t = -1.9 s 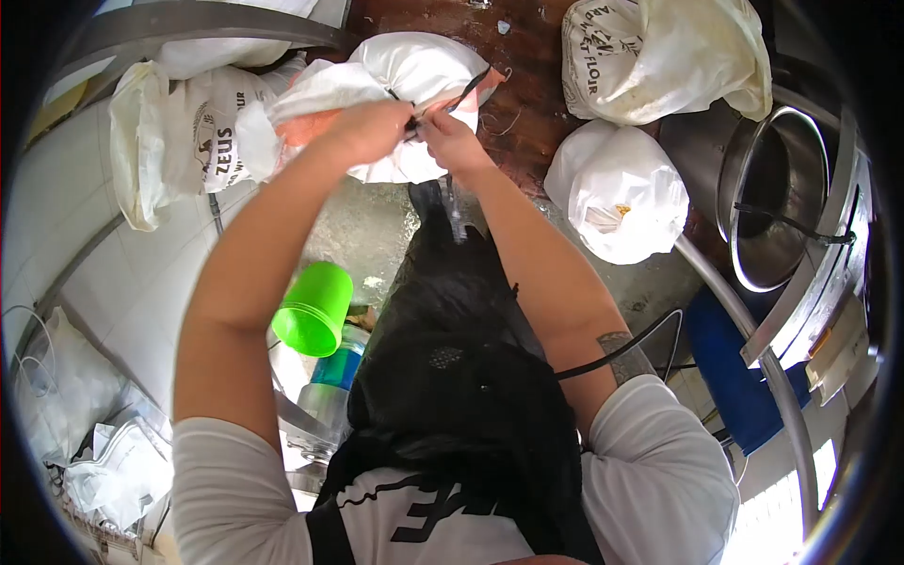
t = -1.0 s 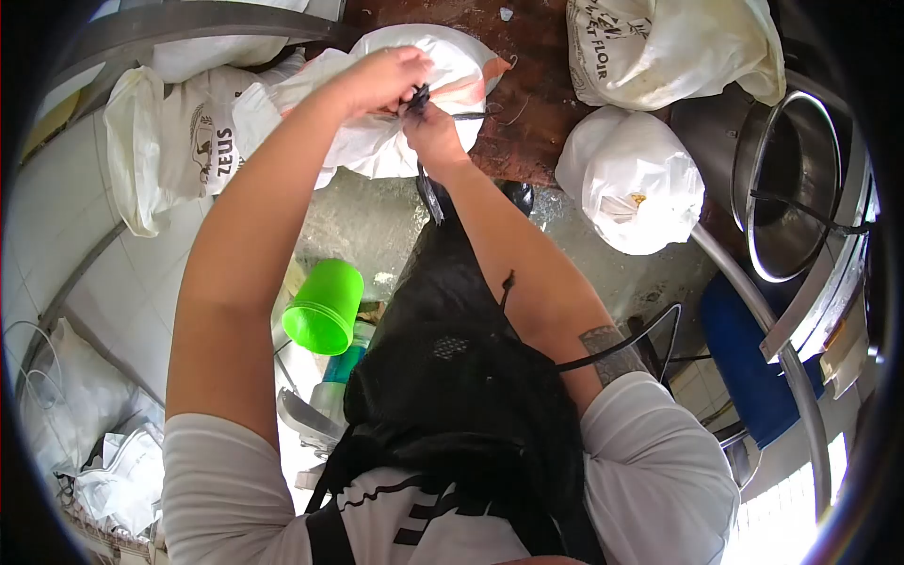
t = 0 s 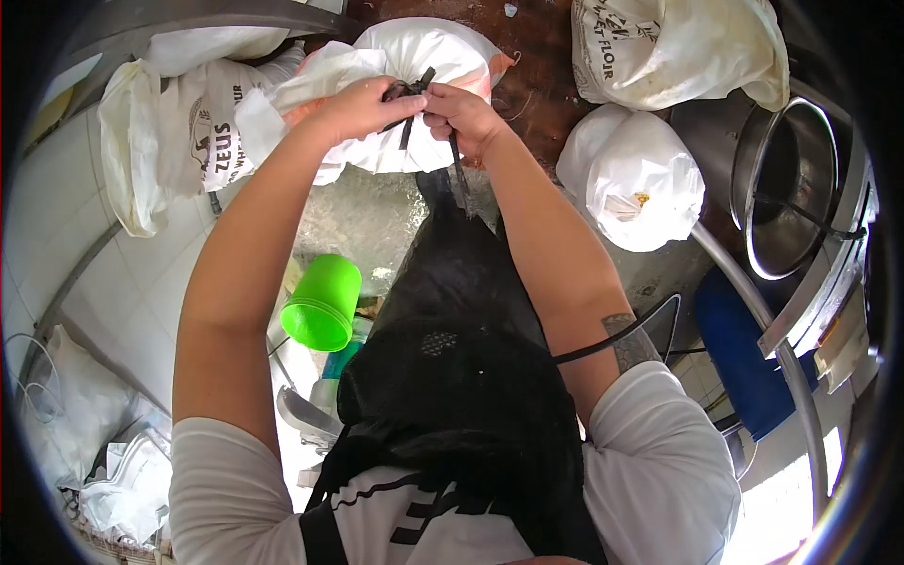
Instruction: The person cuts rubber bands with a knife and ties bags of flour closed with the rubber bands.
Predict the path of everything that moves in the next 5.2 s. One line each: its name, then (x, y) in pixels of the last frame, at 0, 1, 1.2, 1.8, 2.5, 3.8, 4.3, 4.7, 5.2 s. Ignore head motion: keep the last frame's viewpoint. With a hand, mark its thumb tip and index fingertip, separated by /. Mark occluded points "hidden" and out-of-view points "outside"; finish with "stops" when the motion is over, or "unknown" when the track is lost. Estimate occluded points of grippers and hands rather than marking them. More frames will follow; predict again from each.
white sack with orange stripe: (407, 82) (395, 94) (396, 92) (441, 118) outside outside stops
white Zeus flour sack: (186, 134) (186, 134) (186, 134) (186, 134) (186, 134) (203, 121) (265, 204) (264, 197) (456, 194)
black rubber band: (411, 92) (401, 57) (410, 72) outside outside outside stops
right hand: (417, 99)/(421, 102) (385, 129)/(366, 84) (395, 104)/(383, 89) (456, 131)/(460, 94) outside (169, 174)/(203, 131) (275, 173)/(319, 107) (293, 138)/(339, 126) (624, 124)/(611, 141)

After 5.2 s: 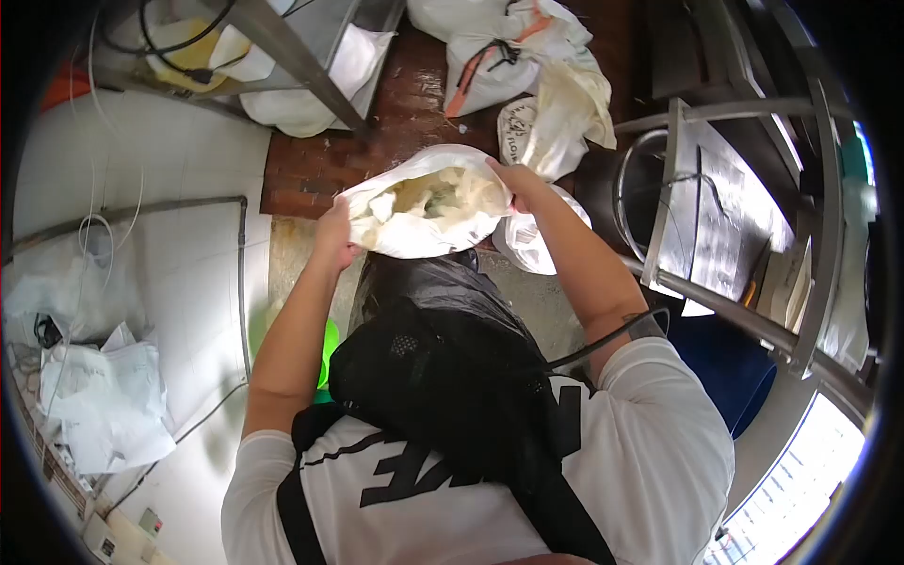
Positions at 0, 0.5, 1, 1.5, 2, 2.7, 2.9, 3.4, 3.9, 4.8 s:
white Zeus flour sack: (427, 202) (464, 182) (470, 177) (455, 172) (448, 157) (466, 155) (473, 154) (446, 165) (454, 162) (461, 199)
black rubber band: (698, 178) (698, 178) (686, 155) (570, 167) hidden hidden hidden hidden hidden (457, 163)
left hand: (340, 193)/(358, 198) (378, 162)/(368, 176) (394, 174)/(371, 172) (368, 240)/(350, 218) (438, 143)/(441, 139) (401, 156)/(399, 140) (400, 117)/(402, 102) (480, 161)/(482, 155) (373, 187)/(367, 180) (456, 160)/(472, 155)
right hand: (493, 158)/(494, 173) (609, 170)/(608, 171) (671, 162)/(677, 168) (547, 193)/(554, 178) (461, 173)/(461, 155) (520, 180)/(526, 164) (528, 190)/(537, 173) (511, 191)/(516, 174) (493, 203)/(509, 177) (465, 200)/(471, 186)

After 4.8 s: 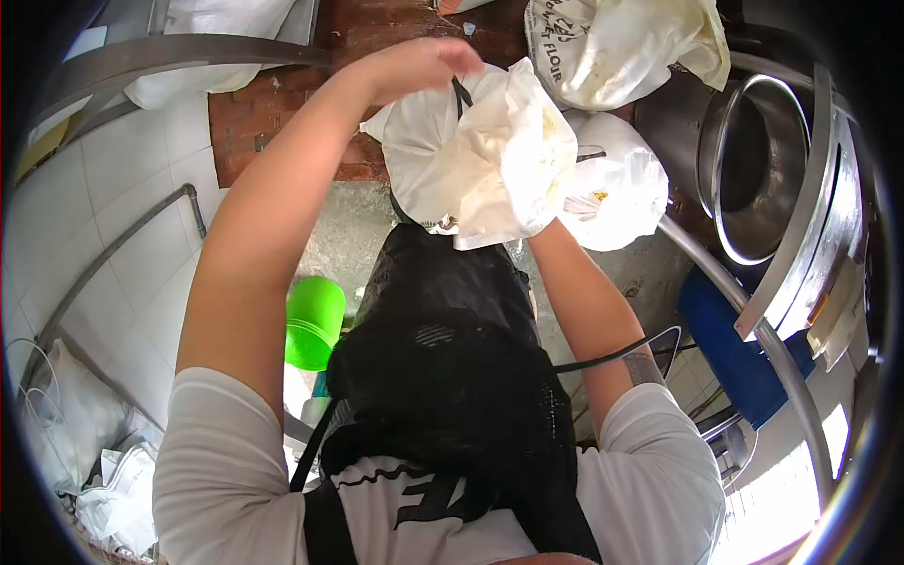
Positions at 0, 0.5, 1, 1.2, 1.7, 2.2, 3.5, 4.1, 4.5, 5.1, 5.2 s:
white Zeus flour sack: (473, 155) (471, 93) (411, 121) (430, 87) (438, 108) (447, 101) (442, 98) (448, 95) (452, 101) (440, 106) (437, 102)
black rubber band: (462, 95) (373, 121) (512, 159) (472, 152) (486, 140) (476, 143) (469, 138) (472, 136) (478, 111) (451, 51) (445, 52)
left hand: (457, 100)/(487, 88) (357, 141)/(353, 143) (502, 190)/(497, 194) (489, 141)/(489, 154) (483, 147)/(484, 143) (476, 163)/(486, 126) (520, 101)/(517, 124) (477, 129)/(481, 127) (491, 94)/(490, 103) unknown
right hand: (481, 162)/(490, 136) (465, 104)/(466, 85) (456, 157)/(452, 155) (465, 159)/(458, 160) (497, 138)/(498, 143) (494, 137)/(496, 143) (486, 146)/(477, 151) (484, 144)/(480, 149) (506, 128)/(500, 127) (445, 152)/(450, 85) (445, 139)/(443, 92)

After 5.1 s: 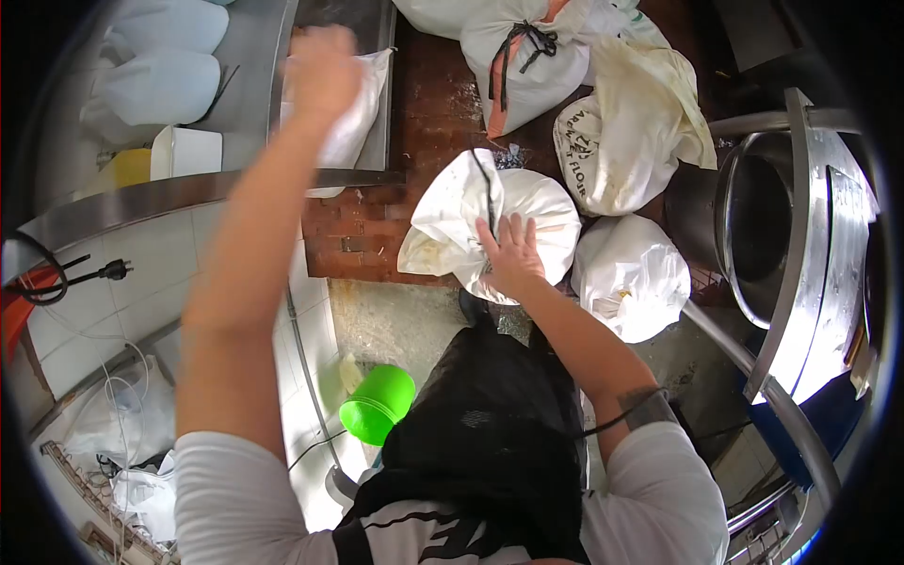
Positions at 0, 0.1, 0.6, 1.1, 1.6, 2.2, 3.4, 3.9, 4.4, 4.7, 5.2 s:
white Zeus flour sack: (492, 226) (490, 222) (497, 238) (466, 96) (436, 81) stops
plain white woven sack: (438, 14) (438, 14) (438, 14) (438, 14) outside hidden (430, 298) (403, 399) (402, 390) outside outside
black rubber band: (487, 191) (486, 189) (514, 204) (512, 16) (433, 54) stops
left hand: (359, 73)/(342, 51) (307, 67)/(273, 44) (271, 86)/(244, 67) (266, 85)/(240, 65) (265, 84)/(242, 66) outside (395, 380)/(356, 308) (417, 414)/(416, 368) (242, 372)/(235, 291) (275, 60)/(254, 64) (302, 49)/(247, 50)
right hand: (488, 271)/(488, 220) (490, 259)/(486, 222) (496, 248)/(503, 228) (457, 18)/(480, 13) outside unknown

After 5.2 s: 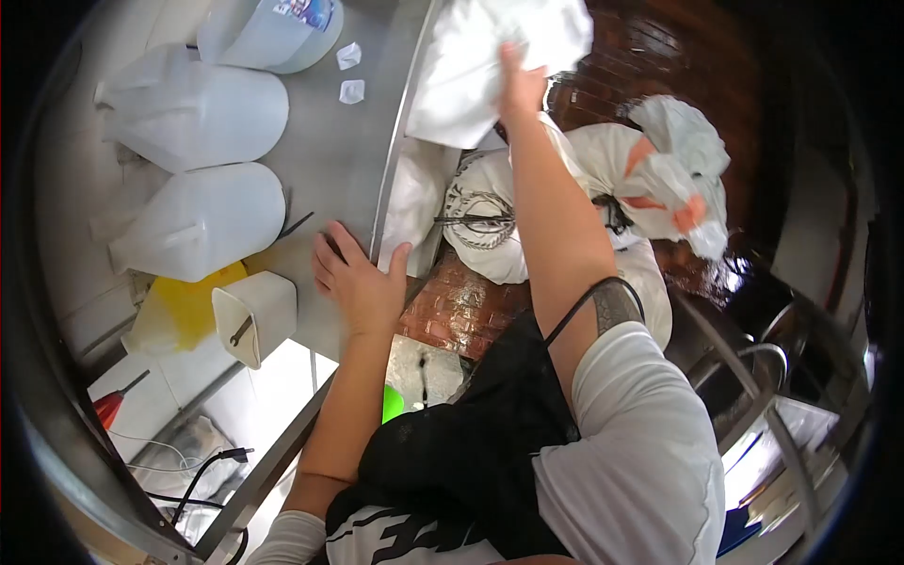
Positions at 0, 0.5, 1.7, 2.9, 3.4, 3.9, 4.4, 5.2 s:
yellowish stained flour sack: (643, 290) (643, 290) (643, 290) (560, 305) (422, 339) (412, 356) (412, 356) (406, 362)
plain white woven sack: (487, 59) (439, 61) (439, 61) hidden hidden hidden hidden hidden
black rubber band: (295, 225) (295, 225) (415, 392) (375, 440) (382, 431) (422, 477) (526, 448) (449, 318)
left hand: (403, 248)/(333, 225) (395, 254)/(329, 233) (418, 411)/(417, 410) (368, 454)/(368, 460) (369, 452)/(370, 450) (412, 477)/(415, 472) (419, 453)/(415, 451) (394, 350)/(379, 331)
right hand: (494, 54)/(522, 54) (422, 109)/(426, 103) (516, 415)/(529, 405) (518, 376)/(535, 360) (406, 385)/(397, 381) (426, 487)/(427, 479) (527, 449)/(528, 446) (434, 381)/(443, 344)

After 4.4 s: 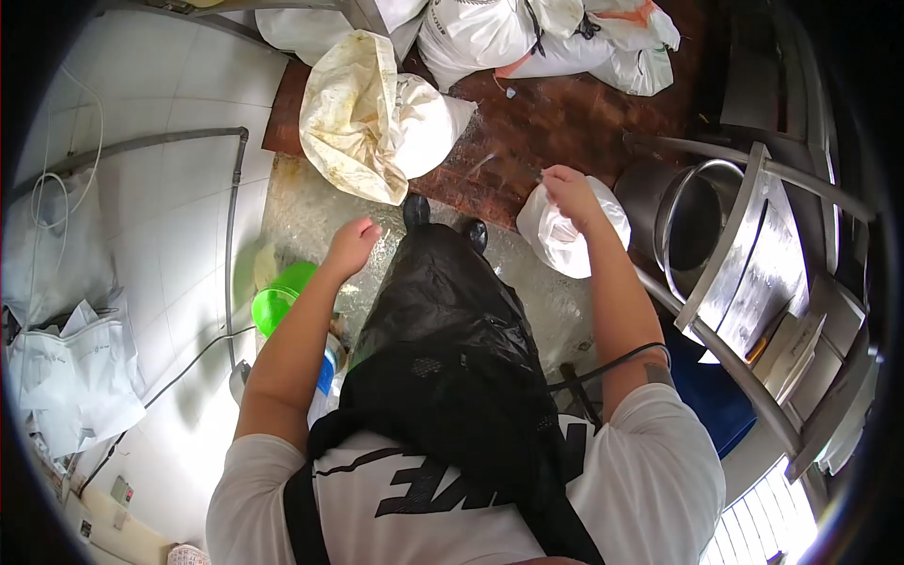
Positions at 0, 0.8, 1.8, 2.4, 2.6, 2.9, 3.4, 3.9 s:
black rubber band: (542, 175) (425, 70) (349, 132) (395, 135) (421, 127) (400, 128) (392, 130) hidden
left hand: (378, 230)/(370, 236) (359, 101)/(345, 84) (352, 136)/(348, 140) (408, 124)/(401, 130) (426, 109)/(420, 119) (393, 132)/(394, 131) (386, 130)/(387, 129) (383, 135)/(386, 132)
right hand: (542, 182)/(539, 185) (402, 143)/(418, 98) (396, 119)/(405, 109) (395, 139)/(390, 139) stops

